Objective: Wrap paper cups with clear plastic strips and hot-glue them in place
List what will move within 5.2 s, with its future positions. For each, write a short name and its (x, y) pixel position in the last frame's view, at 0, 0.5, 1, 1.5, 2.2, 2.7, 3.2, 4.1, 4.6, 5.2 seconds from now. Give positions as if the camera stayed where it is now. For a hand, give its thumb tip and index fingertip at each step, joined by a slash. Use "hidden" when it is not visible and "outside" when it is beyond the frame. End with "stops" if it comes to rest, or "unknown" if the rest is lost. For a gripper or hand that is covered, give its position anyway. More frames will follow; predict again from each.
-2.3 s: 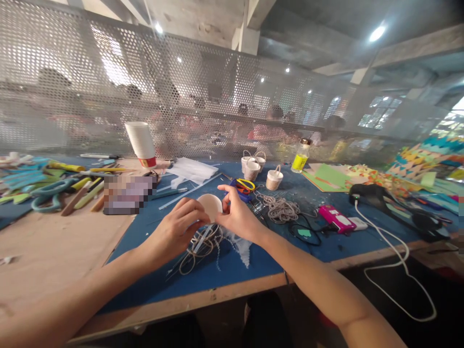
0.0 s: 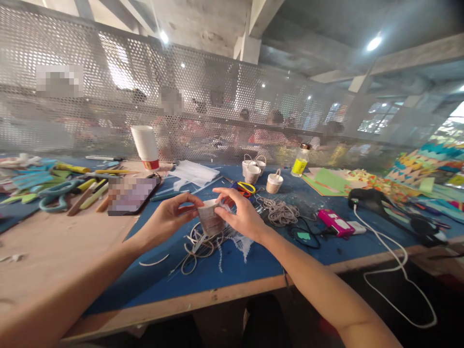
small white paper cup: (210, 215) (208, 209) (207, 206) (205, 202) (208, 202) (207, 202) (212, 208) (209, 205) (205, 207) (202, 205)
clear ribbed plastic strip: (221, 224) (213, 229) (218, 223) (217, 221) (218, 221) (218, 222) (217, 228) (212, 226) (209, 229) (204, 230)
left hand: (201, 211)/(202, 208) (200, 212)/(207, 209) (198, 211)/(202, 206) (195, 210)/(203, 208) (199, 215)/(206, 212) (201, 213)/(206, 212) (202, 209)/(207, 200) (202, 207)/(211, 196) (203, 211)/(214, 201) (190, 213)/(207, 203)
right hand: (218, 209)/(214, 191) (214, 214)/(211, 192) (219, 206)/(218, 189) (216, 208)/(220, 190) (221, 206)/(222, 186) (220, 207)/(215, 191) (213, 213)/(212, 194) (214, 209)/(216, 194) (210, 216)/(210, 198) (209, 225)/(208, 202)

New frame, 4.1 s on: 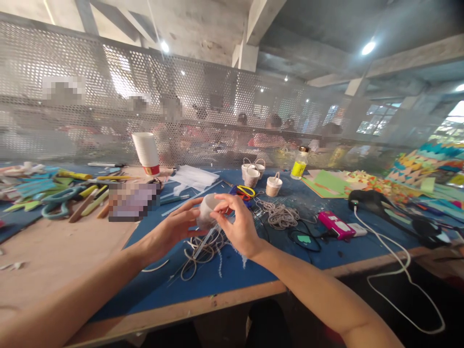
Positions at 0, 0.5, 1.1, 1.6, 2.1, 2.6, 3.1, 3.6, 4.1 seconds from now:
small white paper cup: (208, 210) (204, 211) (201, 210) (200, 206) (199, 208) (199, 209) (195, 204) (191, 202) (185, 205)
left hand: (201, 212)/(210, 200) (202, 216)/(214, 205) (190, 218)/(206, 207) (192, 221)/(200, 195) (193, 228)/(193, 194) (192, 230)/(192, 194) (193, 218)/(187, 190) (191, 215)/(185, 191) (189, 224)/(183, 192)
right hand: (213, 214)/(215, 198) (209, 221)/(209, 203) (208, 230)/(207, 207) (209, 228)/(204, 214) (205, 228)/(202, 221) (206, 229)/(203, 224) (216, 217)/(214, 216) (242, 192)/(241, 191) (241, 198)/(240, 187)

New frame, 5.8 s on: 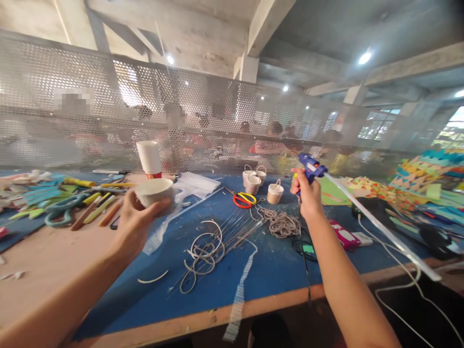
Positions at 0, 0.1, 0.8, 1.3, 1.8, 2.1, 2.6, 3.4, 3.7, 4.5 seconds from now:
small white paper cup: (155, 195) (166, 200) (190, 222) (191, 223) (192, 228) (192, 229) (189, 227) (180, 215) stops
blue hot glue gun: (311, 168) (289, 169) (224, 214) (225, 214) (221, 221) (221, 225) (223, 221) (220, 226) stops
clear ribbed plastic strip: (160, 231) (170, 231) (208, 244) (208, 245) (209, 251) (208, 251) (208, 252) (200, 244) stops
left hand: (169, 196)/(156, 186) (181, 206)/(168, 189) (203, 237)/(194, 202) (202, 239)/(197, 208) (202, 244)/(195, 207) (202, 244)/(196, 211) (203, 240)/(190, 209) (191, 224)/(176, 199) (190, 222)/(173, 200) (192, 226)/(174, 200)
right hand: (300, 169)/(293, 172) (282, 175)/(272, 177) (217, 234)/(211, 225) (216, 234)/(213, 225) (211, 243)/(214, 230) (210, 244)/(212, 234) (212, 240)/(214, 230) (219, 240)/(224, 233) (220, 240)/(225, 233) (224, 241)/(225, 235)

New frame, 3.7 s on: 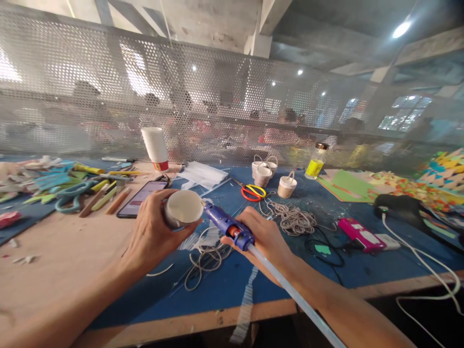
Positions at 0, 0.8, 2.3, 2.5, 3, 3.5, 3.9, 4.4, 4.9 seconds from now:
small white paper cup: (183, 209) (184, 210) (187, 212) (187, 213) (190, 216) (192, 218) (195, 220) stops
clear ribbed plastic strip: (204, 239) (201, 240) (201, 240) (201, 240) (205, 241) (209, 242) (211, 245) stops
left hand: (195, 216)/(176, 191) (197, 220)/(177, 192) (195, 221)/(182, 193) (195, 220)/(184, 193) (200, 223)/(186, 197) (204, 227)/(189, 200) (206, 231)/(194, 203) (207, 233)/(197, 205) (206, 233)/(198, 205)

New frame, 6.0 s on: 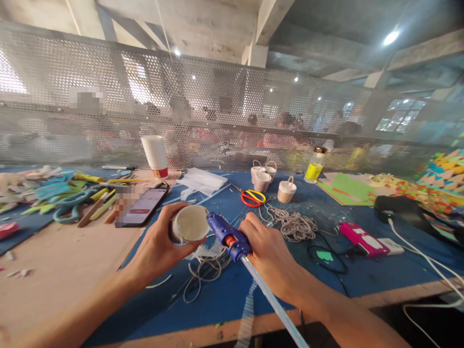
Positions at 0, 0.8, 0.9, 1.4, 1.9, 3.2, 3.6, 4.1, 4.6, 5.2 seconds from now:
small white paper cup: (191, 224) (186, 219) (187, 219) (184, 213) (187, 216) (192, 219) (193, 221) (193, 225) (195, 228) (196, 233)
blue hot glue gun: (228, 237) (232, 228) (241, 221) (245, 206) (242, 212) (246, 209) stops
clear ribbed plastic strip: (209, 251) (206, 244) (207, 243) (204, 240) (203, 243) (221, 229) (222, 250) (217, 258) (216, 263) (217, 266)
left hand: (203, 235)/(189, 207) (201, 228)/(183, 202) (202, 228)/(185, 203) (197, 224)/(188, 201) (196, 228)/(189, 202) (199, 229)/(197, 209) (194, 227)/(194, 209) (206, 236)/(200, 215) (205, 241)/(202, 222) (202, 249)/(204, 224)
right hand: (235, 239)/(241, 243) (230, 239)/(241, 240) (233, 233)/(240, 235) (247, 215)/(250, 202) (247, 222)/(246, 210) (222, 216)/(223, 212) (214, 222)/(220, 218) (212, 224)/(220, 220) (214, 223)/(223, 219) (216, 226)/(224, 217)

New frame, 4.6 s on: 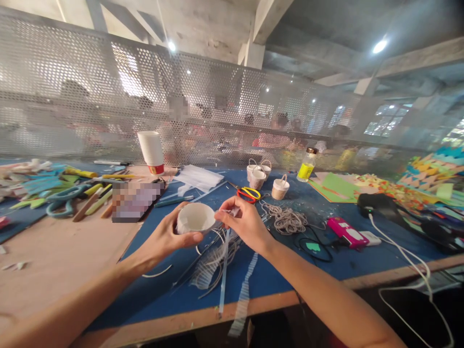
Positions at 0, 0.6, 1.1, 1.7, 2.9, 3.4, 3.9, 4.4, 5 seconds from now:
left hand: (205, 231)/(201, 215) (203, 238)/(203, 217) (201, 240)/(203, 209) (196, 219)/(203, 204) (199, 220)/(197, 218) (199, 221)/(202, 219) (201, 221)/(199, 223) (203, 221)/(203, 225) (207, 224)/(203, 218)

